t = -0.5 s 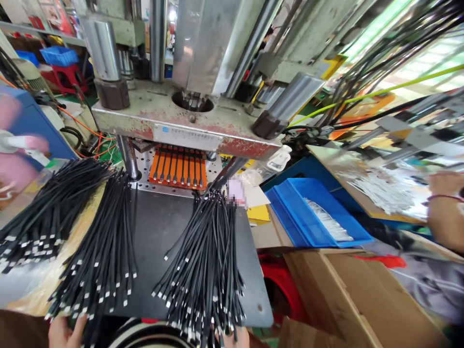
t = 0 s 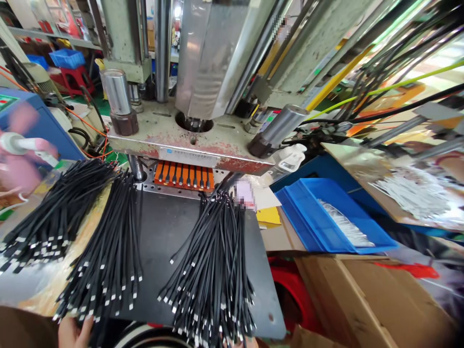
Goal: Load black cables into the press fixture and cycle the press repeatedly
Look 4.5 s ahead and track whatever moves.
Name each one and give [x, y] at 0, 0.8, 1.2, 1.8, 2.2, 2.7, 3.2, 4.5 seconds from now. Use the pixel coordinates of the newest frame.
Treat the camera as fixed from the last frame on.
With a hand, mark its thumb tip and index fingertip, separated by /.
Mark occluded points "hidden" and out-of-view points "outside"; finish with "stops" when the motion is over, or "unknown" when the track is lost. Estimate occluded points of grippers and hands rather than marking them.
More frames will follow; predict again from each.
pair of flat black cables: hidden hidden hidden hidden [142, 227] [173, 238] [158, 215] [128, 225]

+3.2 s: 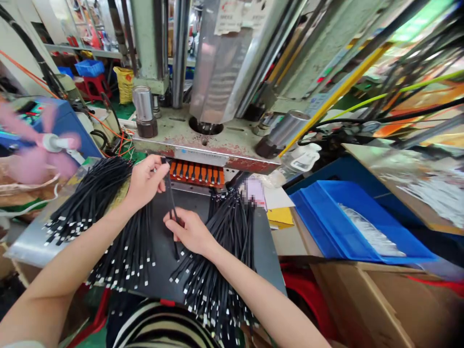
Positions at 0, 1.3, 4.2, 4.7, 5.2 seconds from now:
bunch of flat black cables: [199, 174] [199, 174] [194, 179] [192, 179] [196, 188]
pair of flat black cables: [171, 205] [143, 217] hidden hidden hidden
left hand: [177, 169]/[170, 172] [130, 185]/[129, 182] unknown
right hand: [166, 215]/[167, 217] [252, 210]/[252, 210] [211, 158]/[214, 156] [205, 165]/[208, 167] [209, 172]/[207, 175]

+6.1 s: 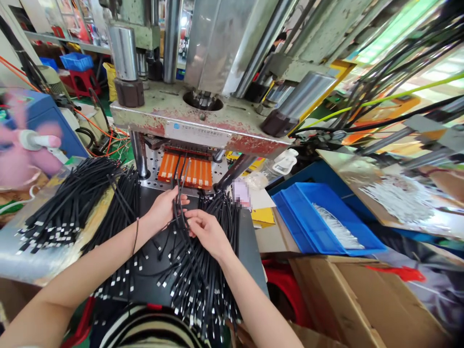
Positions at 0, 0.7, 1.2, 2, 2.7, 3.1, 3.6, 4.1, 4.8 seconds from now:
bunch of flat black cables: [179, 211] [222, 199] [202, 196] [189, 202] [181, 193] [162, 190] [73, 186] [78, 188] hidden
pair of flat black cables: hidden hidden hidden hidden hidden hidden [126, 212] [123, 204] [156, 157]
left hand: [177, 187]/[182, 194] [174, 170]/[172, 174] [208, 221]/[217, 200] [203, 191]/[200, 199] [193, 202]/[192, 201] [162, 198]/[165, 201] [75, 179]/[61, 165] [86, 190]/[77, 179] [163, 178]/[168, 178]
right hand: [187, 221]/[185, 219] [232, 212]/[237, 201] [216, 206]/[216, 194] [212, 255]/[206, 250] [154, 232]/[160, 239] [179, 182]/[183, 183] [141, 226]/[140, 228] [133, 229]/[139, 230] [169, 153]/[168, 159]

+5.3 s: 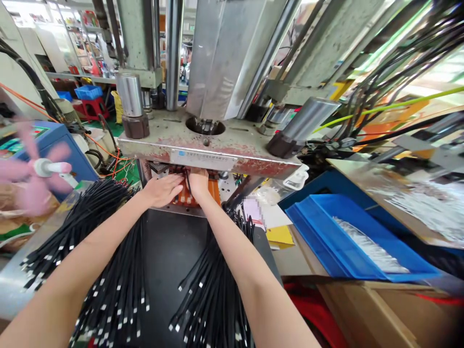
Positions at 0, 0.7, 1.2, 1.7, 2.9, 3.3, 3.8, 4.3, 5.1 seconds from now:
pair of flat black cables: hidden hidden [236, 263] [195, 248] [203, 175] [190, 180] [184, 189] [182, 192] [191, 185]
left hand: [180, 187]/[183, 180] [153, 204]/[151, 203] [135, 202]/[133, 203] [194, 208]/[199, 211] [199, 185]/[199, 170] [182, 215]/[190, 200] [190, 180]/[192, 172] unknown
right hand: [187, 173]/[184, 173] [227, 221]/[235, 229] [240, 225]/[241, 220] [192, 216]/[193, 219] [189, 178]/[191, 188] [189, 183]/[185, 181] [190, 194]/[188, 191] [186, 192]/[188, 185] [235, 225]/[234, 227]

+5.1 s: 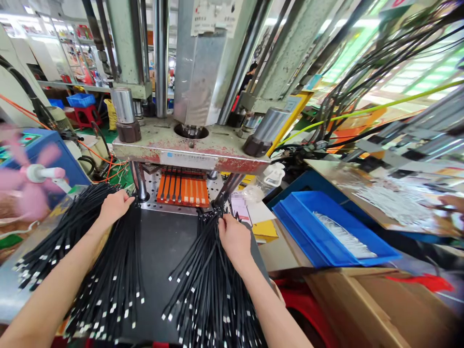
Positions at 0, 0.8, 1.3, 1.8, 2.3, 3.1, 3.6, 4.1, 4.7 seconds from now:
pair of flat black cables: [216, 253] [186, 223] [199, 183] [201, 192] [190, 186] [192, 183] stops
pair of flat black cables: hidden hidden hidden hidden hidden [214, 256] [194, 220] [213, 183] [202, 187]
left hand: [132, 198]/[126, 202] [198, 195]/[196, 196] [213, 172]/[206, 161] [188, 215]/[193, 199] [197, 170]/[195, 168] [140, 196]/[132, 200] [207, 206]/[199, 218] [231, 164]/[223, 172] [197, 213]/[204, 202]
right hand: [223, 221]/[222, 222] [182, 218]/[178, 221] [187, 187]/[188, 192] [191, 184]/[188, 181] [190, 187]/[192, 188] [218, 228]/[220, 235] [205, 204]/[210, 206] [196, 204]/[200, 213] [204, 186]/[199, 185]

